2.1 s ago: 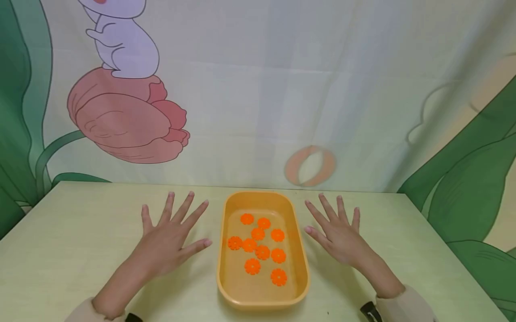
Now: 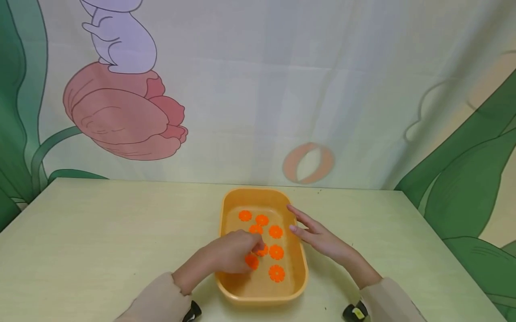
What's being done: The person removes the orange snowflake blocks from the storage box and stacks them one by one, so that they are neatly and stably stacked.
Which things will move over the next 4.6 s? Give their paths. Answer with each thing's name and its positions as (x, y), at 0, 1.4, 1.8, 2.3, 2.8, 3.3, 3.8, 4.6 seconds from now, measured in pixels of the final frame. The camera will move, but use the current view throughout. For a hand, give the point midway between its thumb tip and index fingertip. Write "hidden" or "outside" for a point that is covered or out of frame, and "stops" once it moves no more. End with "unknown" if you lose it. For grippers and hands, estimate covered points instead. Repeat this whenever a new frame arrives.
orange snowflake block: (252, 262) (256, 270) (257, 272) (259, 256) (243, 236) (207, 223) (201, 231) (203, 236)
left hand: (256, 252) (256, 264) (257, 266) (262, 251) (248, 234) (218, 223) (210, 225) (210, 234)

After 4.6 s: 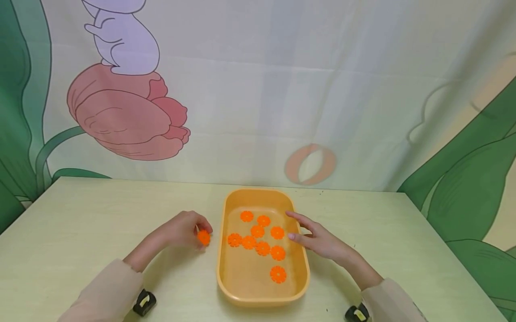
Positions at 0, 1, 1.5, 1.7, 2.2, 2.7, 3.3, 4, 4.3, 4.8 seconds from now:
left hand: (212, 236) (210, 237) (213, 236) (221, 236) (247, 231) (269, 230) (268, 240) (265, 245) (265, 245) (265, 241)

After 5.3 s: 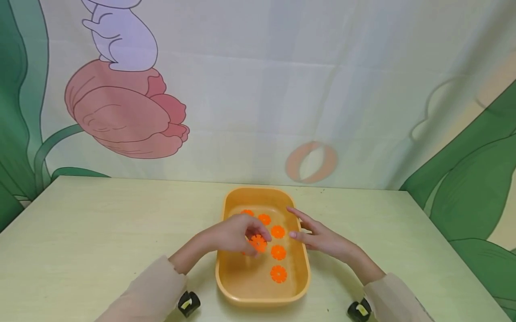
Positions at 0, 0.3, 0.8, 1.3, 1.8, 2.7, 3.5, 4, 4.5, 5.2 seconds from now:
orange snowflake block: (258, 243) (247, 238) (221, 228) (205, 226) (200, 227) (205, 237) stops
left hand: (263, 242) (254, 240) (230, 227) (216, 223) (211, 224) (214, 235) (213, 235) (214, 229) (232, 233) (269, 248)

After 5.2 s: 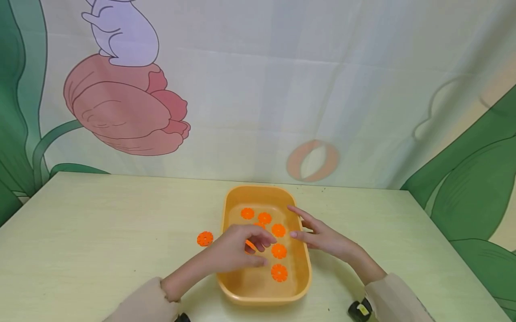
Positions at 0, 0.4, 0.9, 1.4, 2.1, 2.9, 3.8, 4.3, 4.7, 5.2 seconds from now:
orange snowflake block: (279, 273) (279, 273) (279, 273) (278, 280) (275, 276) (253, 252) (211, 231) (202, 231) (204, 233) (205, 236)
left hand: (270, 247) (284, 259) (281, 266) (277, 272) (275, 269) (258, 242) (224, 230) (213, 227) (215, 231) (215, 234)

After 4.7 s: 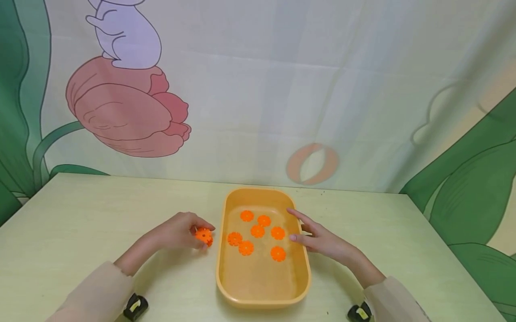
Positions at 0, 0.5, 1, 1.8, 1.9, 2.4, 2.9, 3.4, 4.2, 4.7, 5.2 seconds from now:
orange snowflake block: (278, 254) (278, 254) (278, 254) (278, 254) (278, 254) (278, 254) (278, 254) (278, 254) (278, 254) (278, 265) (274, 271)
left hand: (215, 232) (214, 236) (215, 235) (213, 233) (215, 230) (232, 231) (254, 236) (270, 236) (280, 250) (275, 259) (274, 264)

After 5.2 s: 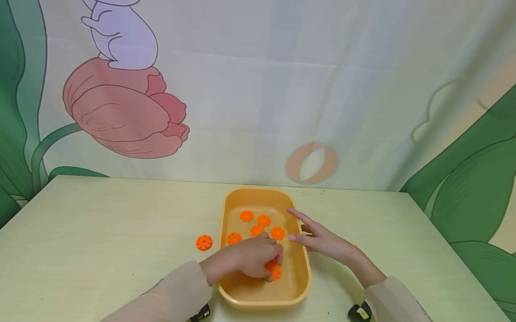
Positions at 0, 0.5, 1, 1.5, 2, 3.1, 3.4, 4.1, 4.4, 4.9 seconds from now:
orange snowflake block: (274, 271) (271, 267) (257, 251) (231, 239) (214, 234) (204, 237) (205, 239) stops
left hand: (274, 264) (273, 265) (263, 251) (242, 239) (226, 232) (215, 234) (215, 236) (212, 237) (212, 232) (222, 234)

